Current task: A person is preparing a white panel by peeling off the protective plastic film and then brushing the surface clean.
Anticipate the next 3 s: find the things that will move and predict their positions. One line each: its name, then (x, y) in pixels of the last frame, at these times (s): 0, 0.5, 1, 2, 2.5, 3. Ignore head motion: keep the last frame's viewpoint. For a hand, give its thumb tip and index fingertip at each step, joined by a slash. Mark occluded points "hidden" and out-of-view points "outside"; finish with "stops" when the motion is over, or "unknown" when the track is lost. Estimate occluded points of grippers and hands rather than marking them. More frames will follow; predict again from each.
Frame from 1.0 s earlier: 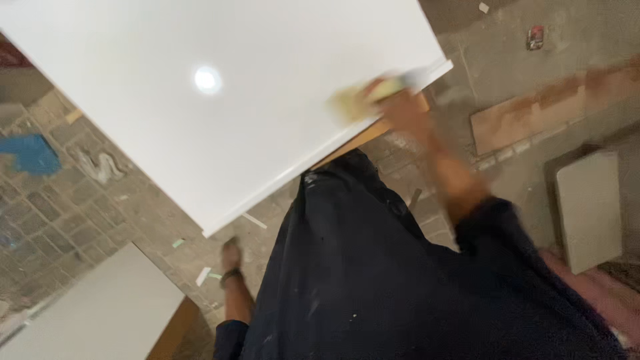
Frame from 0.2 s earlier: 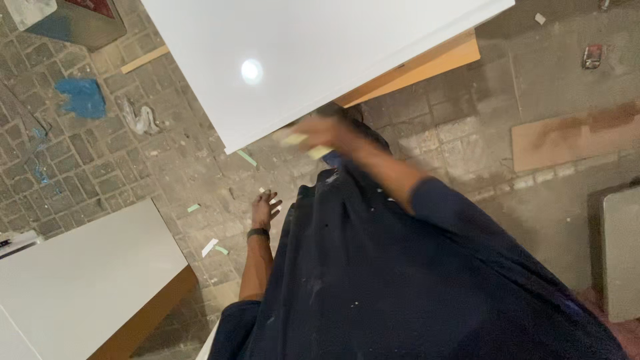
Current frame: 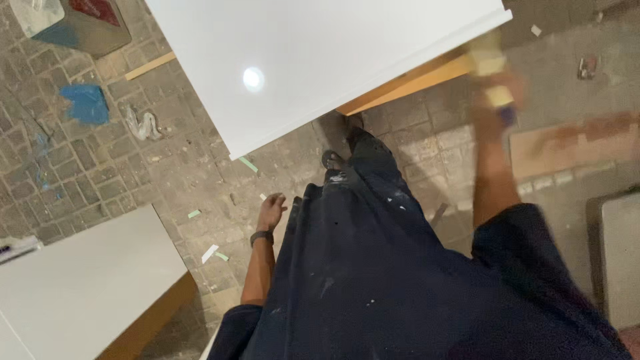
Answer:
paintbrush with cream and blue handle: (493, 78) (389, 100) outside outside outside outside
left hand: (285, 200)/(282, 199) (359, 88)/(365, 81) outside outside (446, 1)/outside (508, 105)/(493, 102)
right hand: (467, 94)/(467, 84) (386, 104)/(386, 102) outside outside outside outside

